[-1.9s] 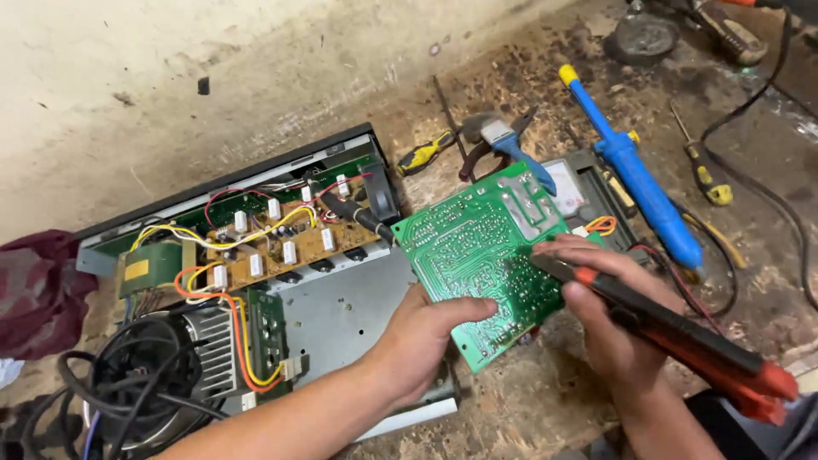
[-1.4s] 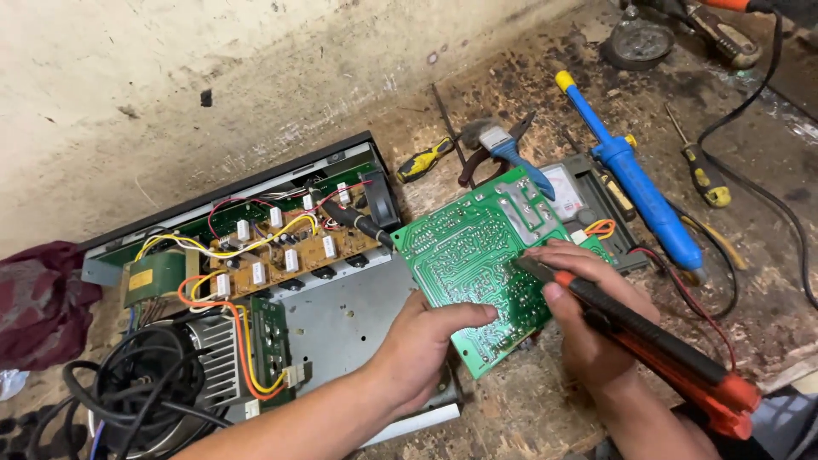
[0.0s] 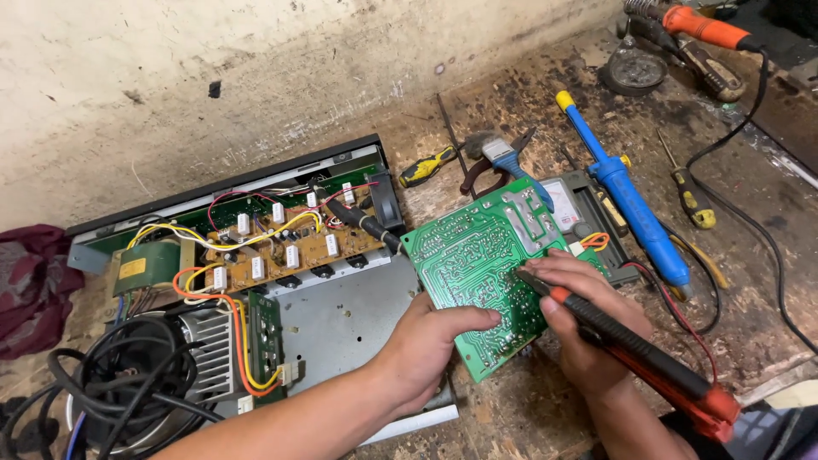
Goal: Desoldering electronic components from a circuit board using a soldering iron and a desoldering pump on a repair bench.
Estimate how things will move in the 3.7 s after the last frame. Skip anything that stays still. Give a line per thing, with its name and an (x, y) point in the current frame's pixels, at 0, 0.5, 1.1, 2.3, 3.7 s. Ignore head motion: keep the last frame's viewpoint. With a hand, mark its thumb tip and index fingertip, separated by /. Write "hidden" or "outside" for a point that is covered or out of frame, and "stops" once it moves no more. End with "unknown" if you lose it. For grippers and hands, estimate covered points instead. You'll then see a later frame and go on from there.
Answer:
left hand: (498, 317)/(501, 287) (497, 316)/(500, 285) (498, 317)/(498, 287) (499, 317)/(501, 285) (496, 315)/(468, 287)

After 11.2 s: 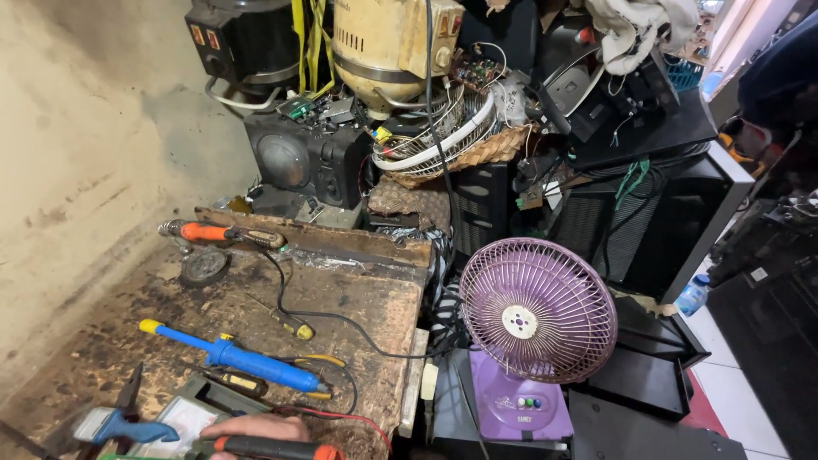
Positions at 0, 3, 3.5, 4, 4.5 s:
orange and black utility knife: (271, 448) (266, 454) outside (300, 418) outside
right hand: (217, 451)/(207, 436) (205, 458)/(200, 441) outside/(205, 444) (249, 413)/(247, 379) (216, 457)/(227, 403)

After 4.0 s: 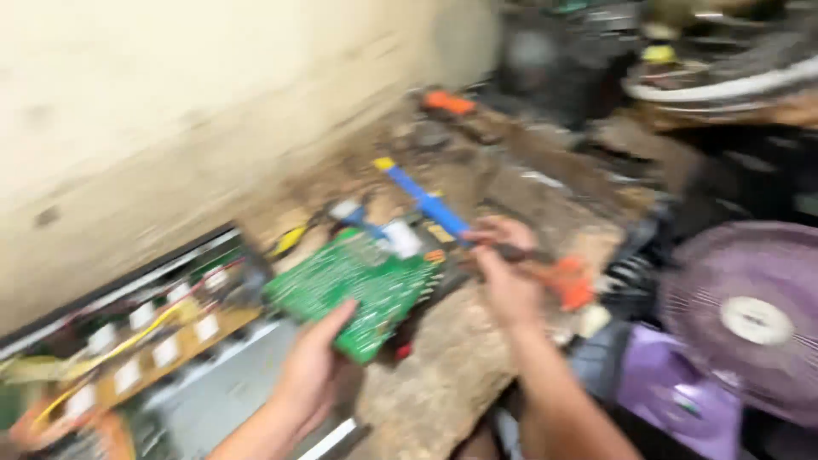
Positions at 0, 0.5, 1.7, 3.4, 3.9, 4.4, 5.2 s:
orange and black utility knife: (534, 266) (415, 247) hidden (463, 238) (463, 238) (463, 238) (442, 238)
left hand: (346, 303)/(365, 292) (319, 307)/(337, 312) (291, 199)/(280, 190) unknown
right hand: (477, 248)/(483, 224) (436, 269)/(449, 239) (370, 161)/(358, 142) (459, 276)/(396, 203) (422, 270)/(405, 224) (415, 269)/(399, 219) (438, 233)/(442, 234)

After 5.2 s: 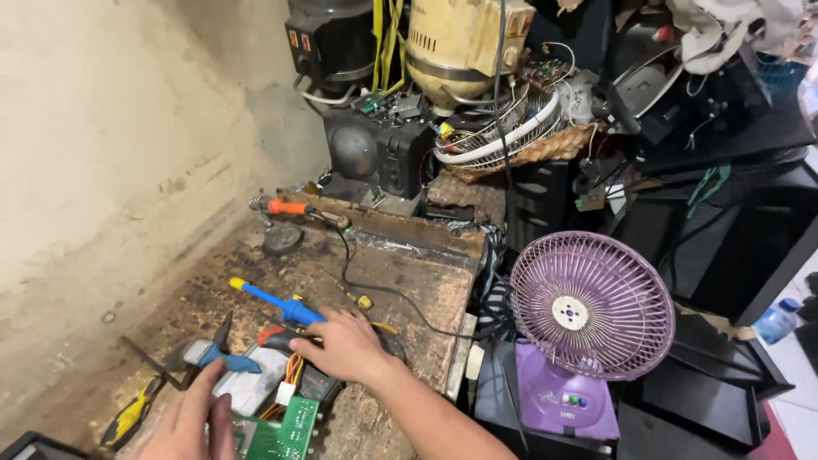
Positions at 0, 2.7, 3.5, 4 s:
green circuit board: (272, 436) hidden outside outside
orange and black utility knife: (294, 342) (368, 318) (329, 359) outside
right hand: (289, 339)/(301, 334) (321, 315)/(314, 307) (282, 346)/(284, 329) (218, 458)/(212, 428)

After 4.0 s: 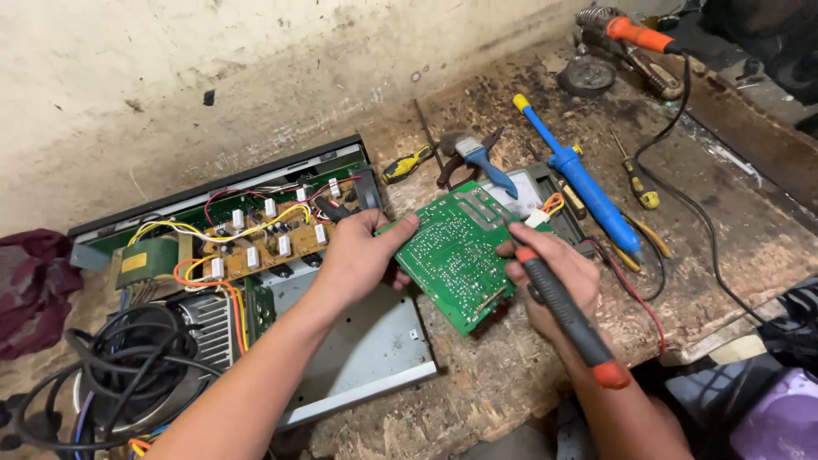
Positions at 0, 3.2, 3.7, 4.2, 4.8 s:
green circuit board: (460, 256) hidden hidden hidden (518, 186)
orange and black utility knife: (560, 304) hidden hidden hidden (583, 225)

